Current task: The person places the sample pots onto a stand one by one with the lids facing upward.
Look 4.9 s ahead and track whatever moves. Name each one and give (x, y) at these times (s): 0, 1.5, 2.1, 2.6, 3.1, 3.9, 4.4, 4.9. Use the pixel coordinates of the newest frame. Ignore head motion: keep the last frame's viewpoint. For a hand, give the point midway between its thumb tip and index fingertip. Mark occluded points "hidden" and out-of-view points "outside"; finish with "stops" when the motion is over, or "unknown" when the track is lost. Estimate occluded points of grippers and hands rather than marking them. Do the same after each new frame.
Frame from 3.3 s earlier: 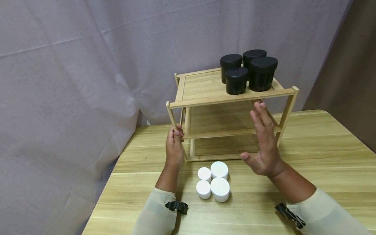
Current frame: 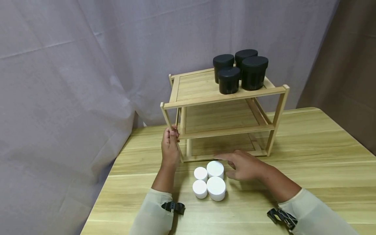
large white sample pot: (215, 170) (215, 170) (217, 170) (219, 168) (220, 166) (222, 161) (223, 160) (225, 159)
right hand: (226, 164) (223, 168) (224, 169) (225, 168) (226, 165) (230, 161) (231, 160) (233, 159)

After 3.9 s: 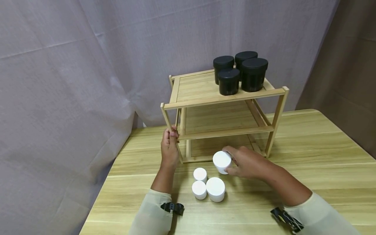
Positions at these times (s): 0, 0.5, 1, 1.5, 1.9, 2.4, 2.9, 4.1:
large white sample pot: (222, 162) (223, 161) (225, 160) (224, 160) (222, 157) (220, 156) (214, 155) (210, 122)
right hand: (229, 161) (230, 161) (233, 159) (231, 160) (229, 157) (226, 154) (221, 153) (217, 119)

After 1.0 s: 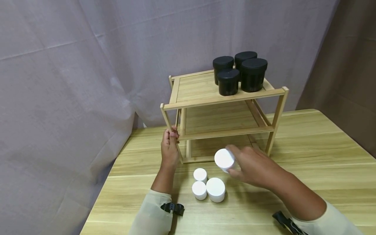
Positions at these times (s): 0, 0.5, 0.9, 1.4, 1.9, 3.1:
large white sample pot: (224, 160) (224, 160) (222, 158) (220, 156) (214, 156) (210, 122)
right hand: (232, 160) (231, 160) (229, 157) (226, 155) (220, 153) (216, 120)

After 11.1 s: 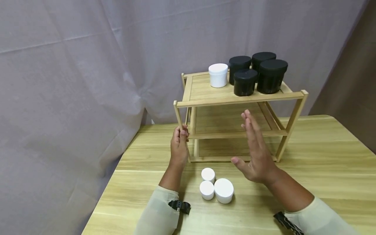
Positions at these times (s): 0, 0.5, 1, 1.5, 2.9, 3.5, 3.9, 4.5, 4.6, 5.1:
large white sample pot: (224, 191) (224, 191) (224, 191) (224, 191) (224, 191) (225, 191) (226, 191) (227, 187) (228, 185) (234, 172)
right hand: (245, 138) (250, 144) (244, 149) (230, 165) (231, 183) (231, 188) (232, 189) (233, 183) (234, 182) (240, 172)

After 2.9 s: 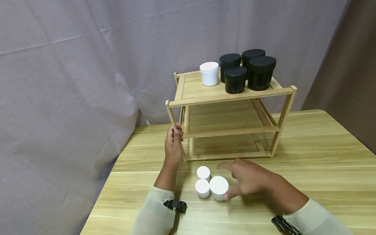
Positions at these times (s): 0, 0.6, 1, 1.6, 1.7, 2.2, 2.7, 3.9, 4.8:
large white sample pot: (219, 188) (219, 188) (220, 188) (220, 184) (222, 183) (227, 170) (227, 168) (227, 157) (220, 140)
right hand: (226, 181) (226, 186) (227, 186) (228, 181) (228, 179) (234, 169) (234, 167) (234, 155) (229, 138)

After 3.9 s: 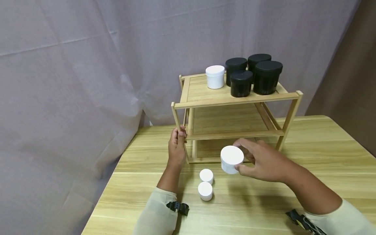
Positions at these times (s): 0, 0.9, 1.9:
large white sample pot: (232, 159) (226, 142) (220, 113)
right hand: (239, 158) (234, 141) (230, 112)

